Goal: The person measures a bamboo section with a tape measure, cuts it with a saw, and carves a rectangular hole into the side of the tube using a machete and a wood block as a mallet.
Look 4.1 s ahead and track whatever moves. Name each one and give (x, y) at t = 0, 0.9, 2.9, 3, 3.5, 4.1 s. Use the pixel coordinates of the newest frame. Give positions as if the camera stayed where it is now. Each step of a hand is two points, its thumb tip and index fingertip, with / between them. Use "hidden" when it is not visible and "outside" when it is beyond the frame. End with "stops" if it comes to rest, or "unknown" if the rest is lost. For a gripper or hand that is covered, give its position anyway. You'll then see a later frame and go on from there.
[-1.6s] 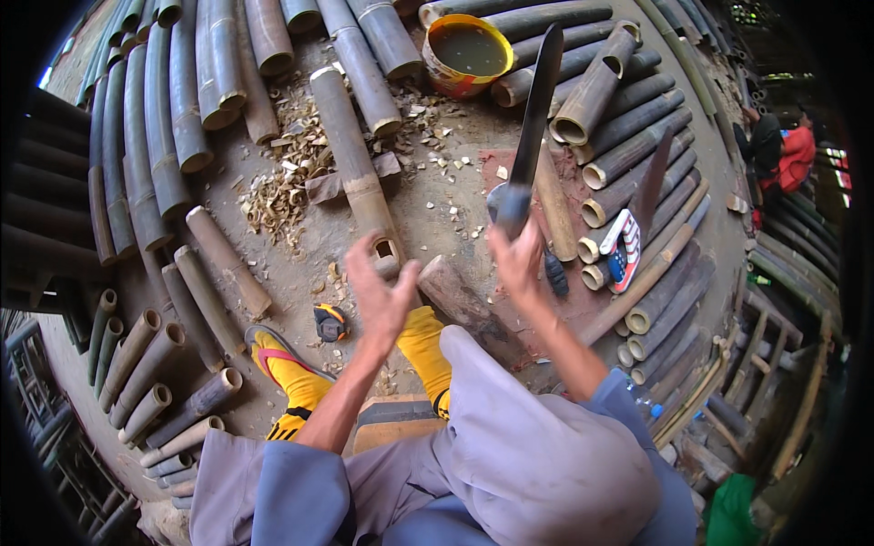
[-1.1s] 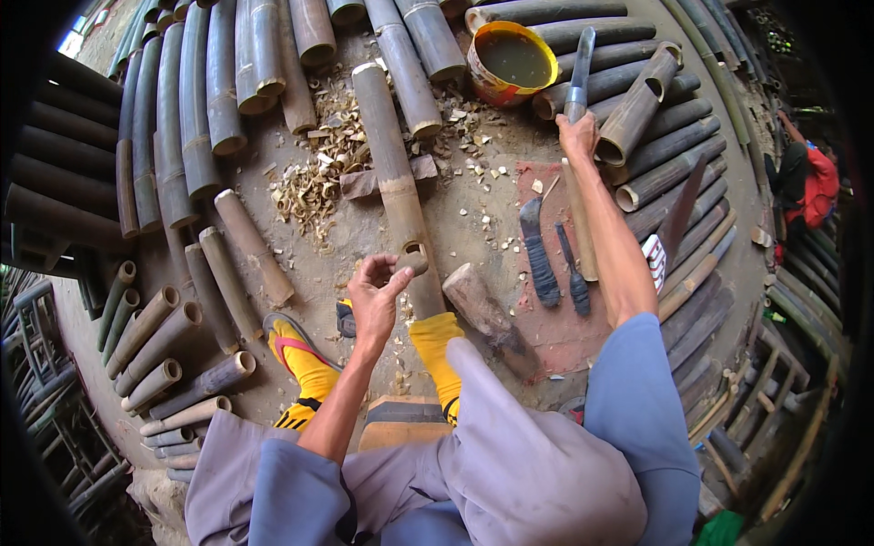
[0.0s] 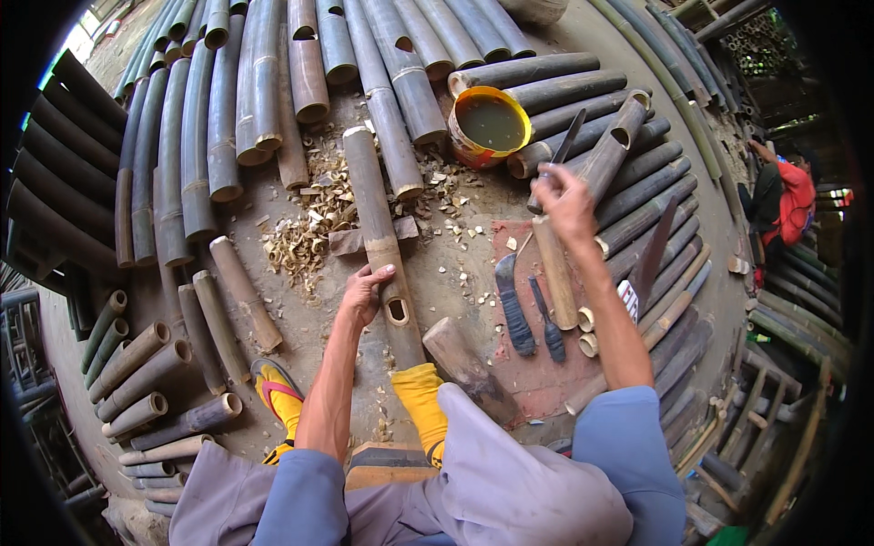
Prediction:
machete with a blue-grey handle: (560, 158) (488, 230) (353, 338) (354, 338) (352, 333) (349, 330)
thick wooden mallet block: (470, 369) (470, 369) (444, 385) (424, 370) (424, 355) (416, 347)
left hand: (391, 268)/(390, 259) (441, 295)/(438, 263) (288, 343)/(289, 331) stops
right hand: (535, 183)/(541, 166) (468, 297)/(506, 245) (463, 378)/(456, 335) (463, 381)/(441, 346) (459, 359)/(431, 342) (450, 367)/(438, 349)

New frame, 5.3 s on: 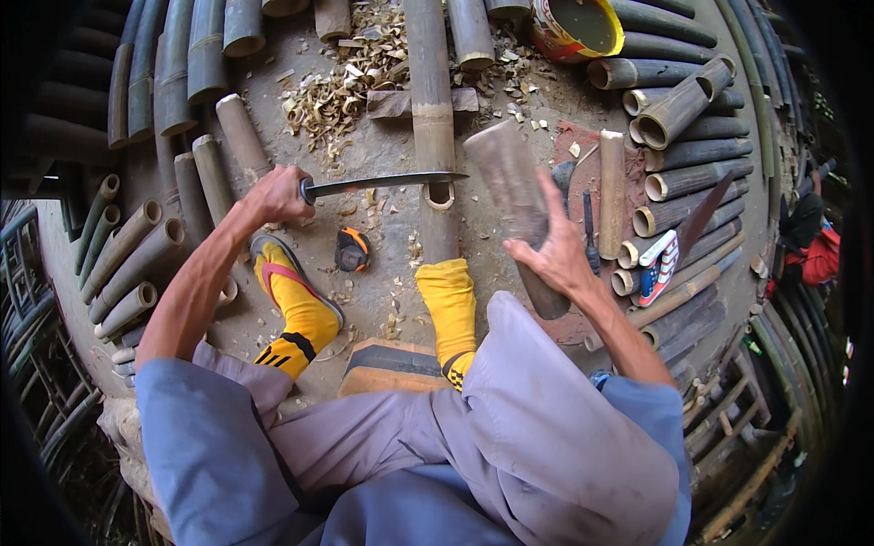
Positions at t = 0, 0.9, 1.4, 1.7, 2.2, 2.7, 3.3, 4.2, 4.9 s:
machete with a blue-grey handle: (374, 182) (370, 191) (377, 209) (375, 208) (368, 97) (602, 277) (687, 156) stops
thick wooden mallet block: (519, 216) (514, 220) (491, 273) (435, 276) (511, 251) stops
orange and black tape measure: (352, 250) (352, 250) (352, 250) (352, 250) (352, 250) (352, 250) (352, 250) (352, 250) (308, 210)
left hand: (303, 209)/(294, 200) (297, 211)/(293, 198) (298, 209)/(304, 198) (297, 208)/(302, 195) (402, 191)/(397, 187) (336, 198)/(314, 160) (382, 189)/(381, 183) (418, 180)/(406, 166) (382, 177)/(367, 161)
right hand: (511, 245)/(543, 169) (509, 248)/(535, 186) (489, 301)/(515, 258) (460, 295)/(454, 252) (492, 288)/(538, 235) (555, 328)/(575, 324) (661, 175)/(679, 188) (553, 239)/(574, 215) (546, 228)/(568, 201)

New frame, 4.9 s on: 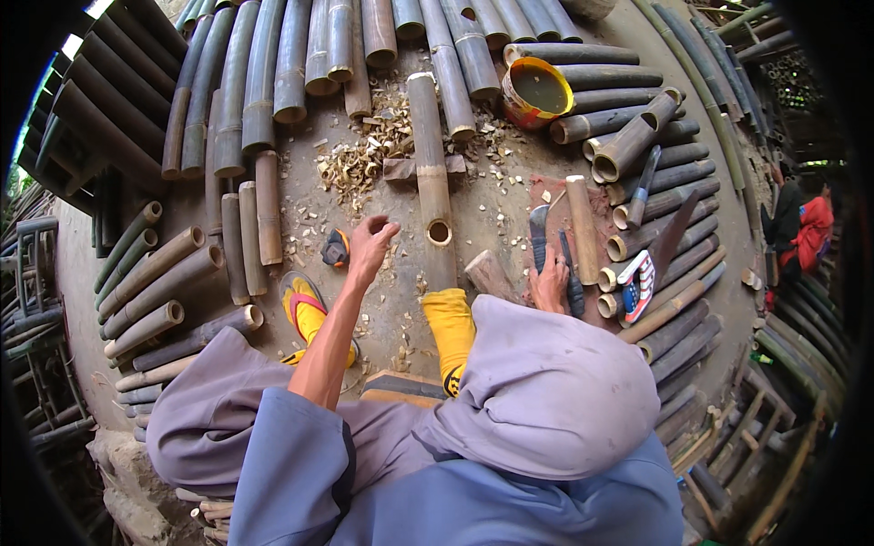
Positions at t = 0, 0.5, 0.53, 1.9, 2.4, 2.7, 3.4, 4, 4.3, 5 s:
curved carving knife with a dark wrapped handle: (539, 242) (539, 242) (541, 239) (466, 236) (462, 241) (454, 252) (471, 179) (449, 257) (459, 215) (458, 186)
left hand: (396, 225)/(384, 215) (426, 216)/(432, 221) (425, 213)/(433, 219) (469, 251)/(489, 256) (465, 261)/(478, 273) (457, 265)/(464, 282) (439, 232)/(454, 219) (456, 263)/(462, 280) (464, 237)/(480, 245) (490, 257)/(485, 246)
right hand: (535, 271)/(550, 245) (539, 271)/(554, 246) (539, 271)/(555, 247) (509, 284)/(476, 251) (497, 290)/(468, 259) (466, 300)/(462, 265) (471, 232)/(466, 222) (459, 296)/(460, 278) (487, 250)/(476, 237) (476, 227)/(468, 204)

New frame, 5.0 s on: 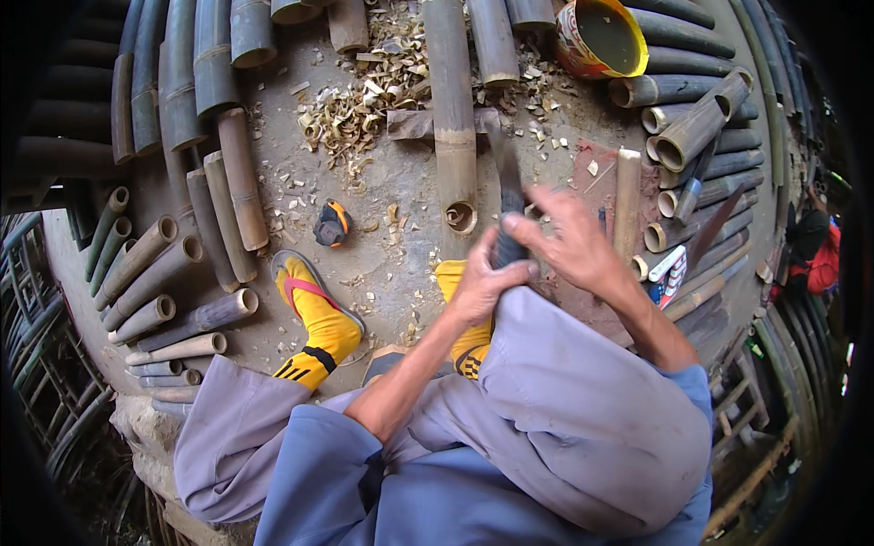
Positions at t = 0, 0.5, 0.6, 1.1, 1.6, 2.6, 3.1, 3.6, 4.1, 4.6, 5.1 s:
curved carving knife with a dark wrapped handle: (511, 218) (426, 272) (412, 266) (413, 191) (414, 273) (437, 291) (400, 256) (442, 195) (404, 206) (422, 287) (405, 253)
left hand: (527, 269)/(519, 237) (424, 312)/(409, 298) (399, 301)/(386, 287) (377, 168)/(379, 163) (380, 295)/(379, 271) (423, 329)/(411, 303) (376, 286)/(367, 268) (397, 187)/(396, 180) (364, 201)/(373, 189) (410, 325)/(401, 298) (375, 283)/(369, 263)
right hand: (517, 239)/(508, 196) (422, 290)/(415, 284) (409, 278)/(397, 271) (403, 213)/(412, 170) (417, 283)/(394, 262) (433, 299)/(418, 295) (403, 264)/(384, 255) (428, 211)/(431, 182) (411, 217)/(401, 183) (430, 295)/(413, 285) (410, 259)/(393, 250)

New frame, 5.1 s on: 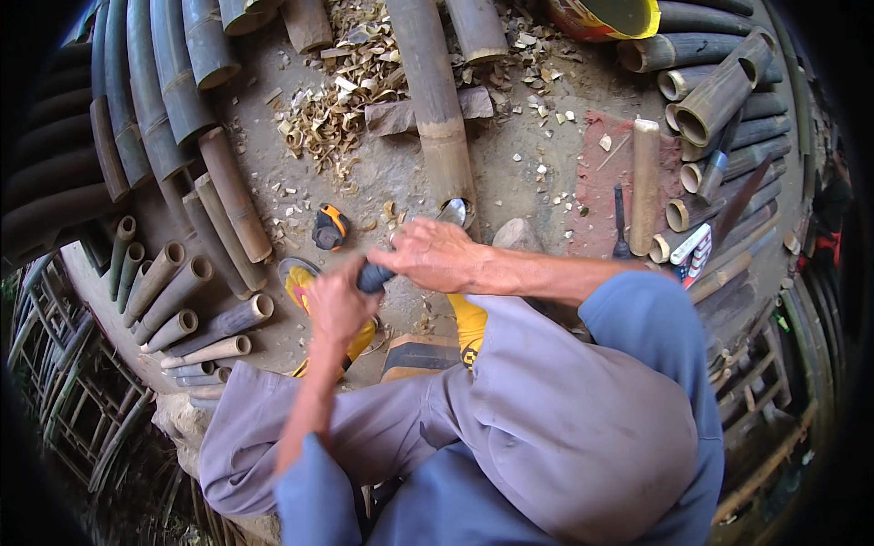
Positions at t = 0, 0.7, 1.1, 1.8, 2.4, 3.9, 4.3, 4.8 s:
curved carving knife with a dark wrapped handle: (400, 255) (389, 264) (524, 237) (485, 225) (505, 236) (558, 247) (595, 214) (590, 234)
left hand: (375, 288)/(366, 269) (367, 284)/(357, 266) (507, 313)/(484, 253) (483, 204)/(507, 201) (499, 218)/(526, 216) (333, 214)/(319, 206) (251, 195)/(213, 187) (264, 199)/(244, 189)
right hand: (405, 261)/(386, 255) (406, 261)/(386, 212) (507, 250)/(514, 192) (520, 234)/(510, 206) (544, 242)/(501, 216) (552, 241)/(555, 220) (579, 204)/(599, 195) (617, 205)/(647, 193)

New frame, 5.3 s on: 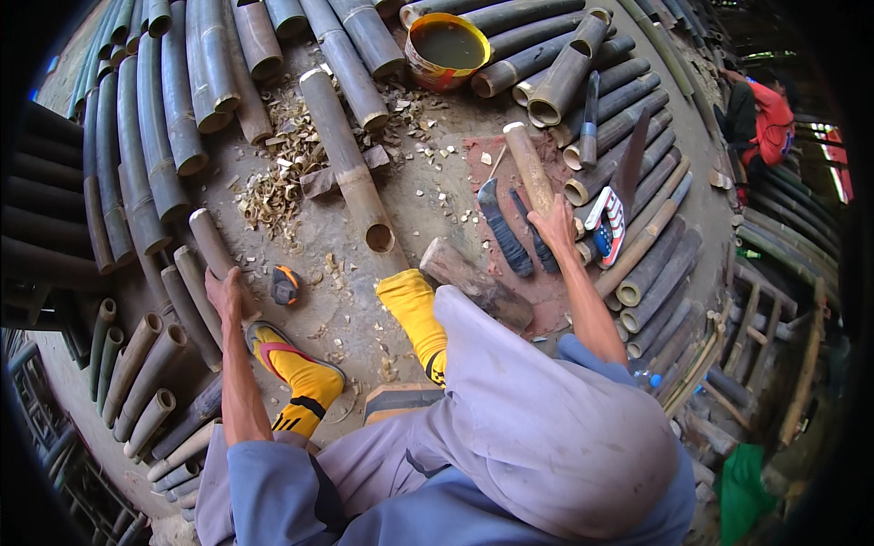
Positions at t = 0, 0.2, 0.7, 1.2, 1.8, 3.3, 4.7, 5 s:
short pale peeled bamboo tube: (534, 177) (515, 185) (388, 215) (376, 190) (370, 246) (367, 258) (364, 220) (363, 207)
left hand: (235, 269)/(214, 263) (237, 268)/(211, 263) (380, 187)/(393, 187) (386, 201)/(366, 152) (389, 267)/(367, 212) (456, 230)/(430, 208) (370, 198)/(375, 196) (365, 204)/(367, 202)
right hand: (531, 214)/(555, 200) (509, 223)/(522, 208) (423, 255)/(395, 258) (404, 251)/(389, 215) (337, 203)/(317, 183) (391, 230)/(353, 207) (394, 261)/(370, 235) (396, 285)/(361, 256)

